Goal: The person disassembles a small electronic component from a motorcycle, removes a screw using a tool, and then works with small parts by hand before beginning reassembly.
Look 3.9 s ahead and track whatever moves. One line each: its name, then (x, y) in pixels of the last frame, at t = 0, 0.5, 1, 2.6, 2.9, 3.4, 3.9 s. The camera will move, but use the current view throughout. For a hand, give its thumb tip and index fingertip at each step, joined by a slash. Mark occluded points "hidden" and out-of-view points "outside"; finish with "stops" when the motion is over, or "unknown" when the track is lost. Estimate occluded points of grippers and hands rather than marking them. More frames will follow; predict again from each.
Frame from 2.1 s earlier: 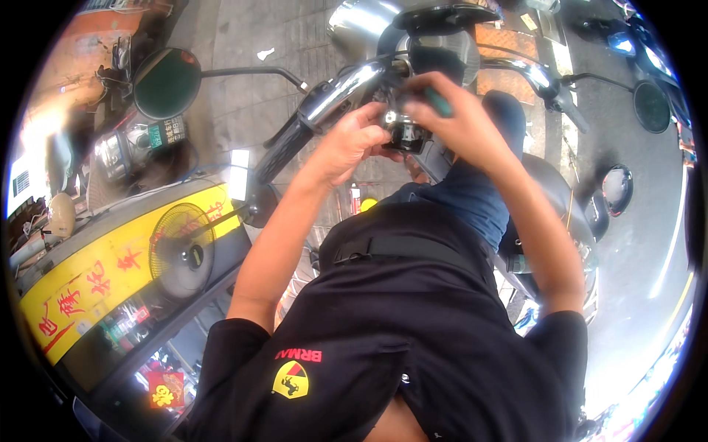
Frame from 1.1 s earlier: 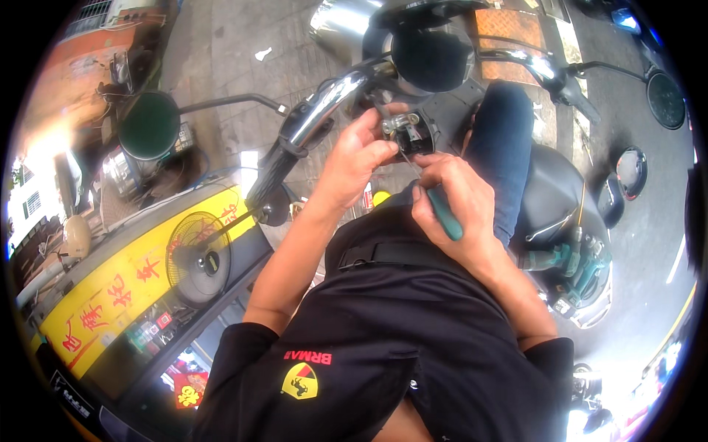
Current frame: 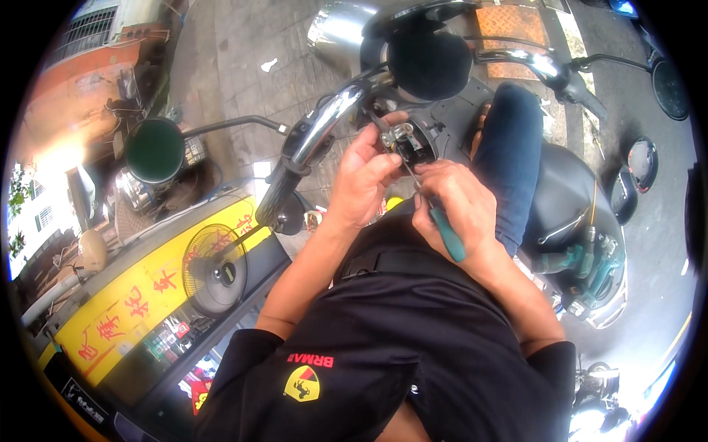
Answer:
black handlebar switch housing with red button: (409, 143) (413, 140) (411, 140) (365, 155) (358, 156) (409, 105) (377, 118)
green-handled screwdriver: (436, 214) (437, 217) (439, 211) (413, 182) (393, 184) (463, 118) (411, 126)
left hand: (397, 157)/(402, 114) (401, 157)/(402, 117) (399, 161)/(403, 117) (327, 158)/(355, 126) (320, 156)/(350, 127) (360, 119)/(389, 95) (422, 130)/(427, 122)
right hand: (426, 194)/(430, 188) (429, 195)/(430, 189) (424, 192)/(430, 181) (383, 186)/(373, 148) (370, 186)/(353, 145) (406, 129)/(416, 90) (376, 149)/(371, 107)

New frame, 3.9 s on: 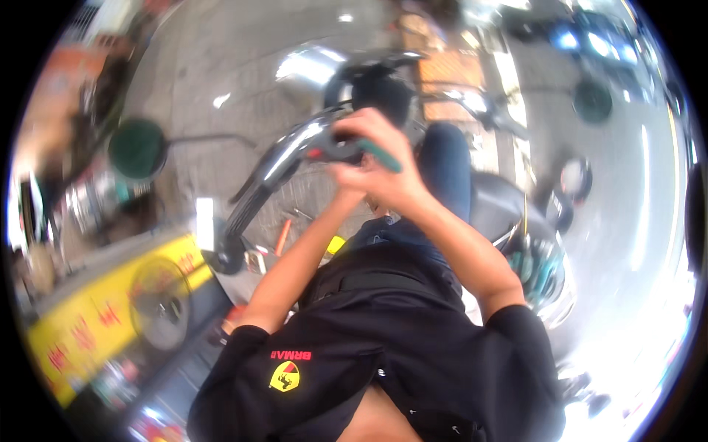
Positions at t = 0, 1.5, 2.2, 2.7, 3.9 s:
black handlebar switch housing with red button: (335, 148) (385, 149) (370, 134) (371, 133) (337, 187)
green-handled screwdriver: (371, 150) (407, 148) (408, 139) (406, 138) (372, 211)
left hand: (370, 163)/(374, 157) (412, 152)/(419, 154) (356, 137)/(362, 118) (352, 140)/(357, 120) (337, 199)/(329, 173)
right hand: (340, 169)/(340, 134) (362, 165)/(368, 134) (368, 155)/(371, 128) (366, 157)/(369, 128) (358, 209)/(340, 182)

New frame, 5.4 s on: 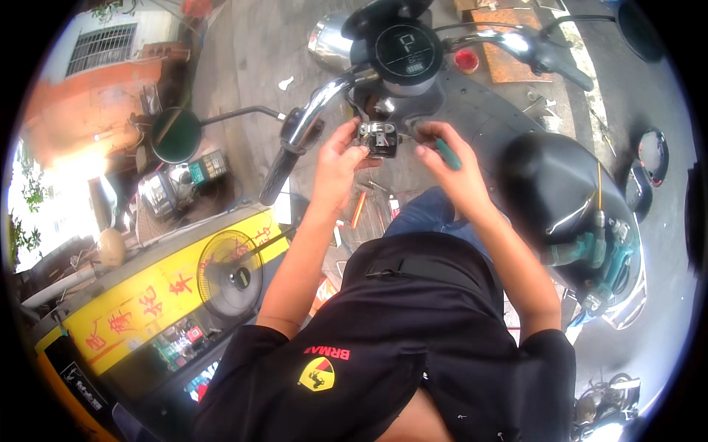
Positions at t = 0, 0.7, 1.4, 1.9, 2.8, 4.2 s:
green-handled screwdriver: (440, 148) (536, 243) (612, 245) hidden hidden hidden
left hand: (364, 147)/(360, 120) (325, 128)/(349, 119) (367, 154)/(373, 153) (397, 290)/(400, 289) (440, 353)/(444, 348) (385, 256)/(400, 243)
right hand: (420, 152)/(423, 132) (536, 243)/(547, 226) (606, 258)/(608, 253) (580, 215)/(580, 206) (478, 174)/(477, 174) (403, 250)/(396, 236)

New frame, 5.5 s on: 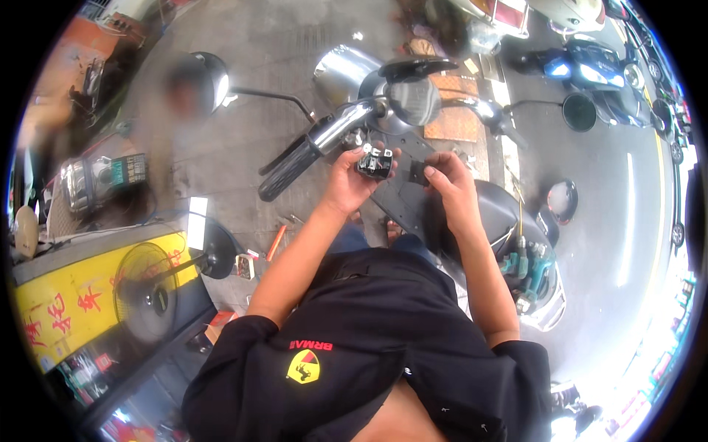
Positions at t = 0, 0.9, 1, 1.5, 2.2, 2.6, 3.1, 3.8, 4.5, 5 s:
black handlebar switch housing with red button: (375, 162) (379, 161) (382, 157) (390, 159) (385, 159) (376, 157) (368, 161) (357, 161) stops
small black switch insert: (419, 172) (389, 187) (393, 188) (400, 184) (392, 169) (393, 170) (382, 172) (370, 171) (361, 175) (363, 174)
left hand: (358, 147)/(381, 143) (362, 156)/(362, 146) (348, 149)/(362, 143) (380, 138)/(385, 134) (388, 140)/(395, 142) (383, 180)/(390, 142) (373, 174)/(377, 141) (363, 174)/(356, 149) (355, 171)/(349, 149) (331, 162)/(347, 149)
right hand: (428, 169)/(426, 161) (401, 184)/(388, 155) (401, 183)/(387, 154) (404, 181)/(389, 157) (399, 166)/(399, 155) (399, 166)/(400, 157) (384, 187)/(384, 161) (377, 179)/(374, 163) (365, 171)/(367, 158) (372, 167)/(367, 154)

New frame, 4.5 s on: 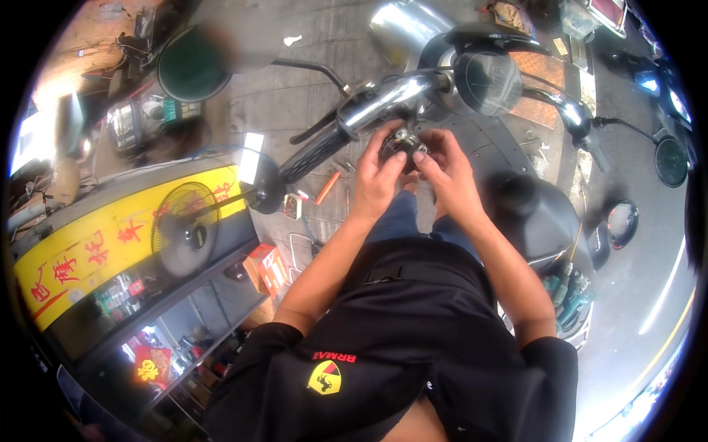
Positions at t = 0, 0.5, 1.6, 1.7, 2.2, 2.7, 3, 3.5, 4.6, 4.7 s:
black handlebar switch housing with red button: (403, 147) (410, 149) (407, 143) (408, 144) (420, 147) (413, 148) (411, 154) (390, 167) (410, 157) (410, 154)
left hand: (404, 154)/(403, 124) (375, 141)/(400, 124) (390, 154)/(405, 122) (390, 154)/(405, 122) (396, 156)/(411, 123) (407, 160)/(407, 123) (389, 154)/(399, 127) (381, 157)/(390, 130) (407, 177)/(400, 127) (408, 176)/(401, 127)
right hand: (416, 155)/(423, 137) (425, 154)/(423, 136) (413, 169)/(414, 143) (413, 167)/(412, 144) (416, 170)/(415, 144) (412, 162)/(414, 142) (403, 160)/(418, 132) (398, 170)/(414, 137) (414, 176)/(428, 134) (416, 177)/(431, 136)

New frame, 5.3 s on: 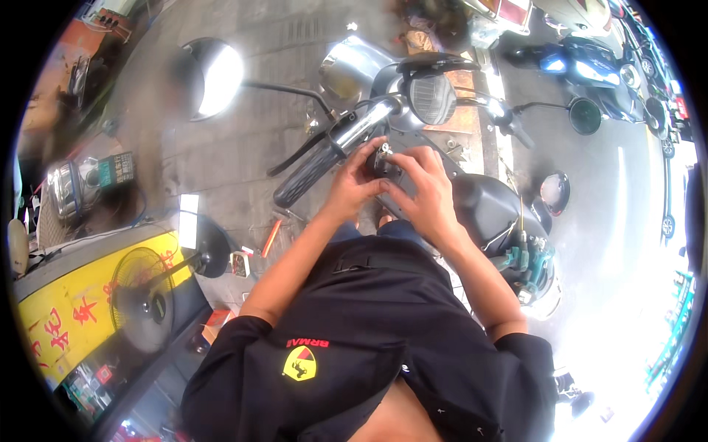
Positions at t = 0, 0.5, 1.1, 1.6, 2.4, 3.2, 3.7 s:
black handlebar switch housing with red button: (384, 161) (393, 159) (397, 165) (362, 161) (325, 121) hidden hidden
small black switch insert: hidden hidden (403, 160) hidden hidden (392, 283) hidden
left hand: (389, 184)/(382, 140) (389, 183)/(387, 140) (386, 186)/(386, 143) (375, 178)/(369, 141) (310, 270)/(307, 266) (346, 341)/(346, 335) (405, 373)/(405, 369)
right hand: (390, 184)/(396, 160) (388, 174)/(394, 157) (407, 166)/(409, 150) (507, 230)/(512, 227) (499, 233)/(507, 228) (391, 289)/(392, 282) (333, 336)/(330, 332)

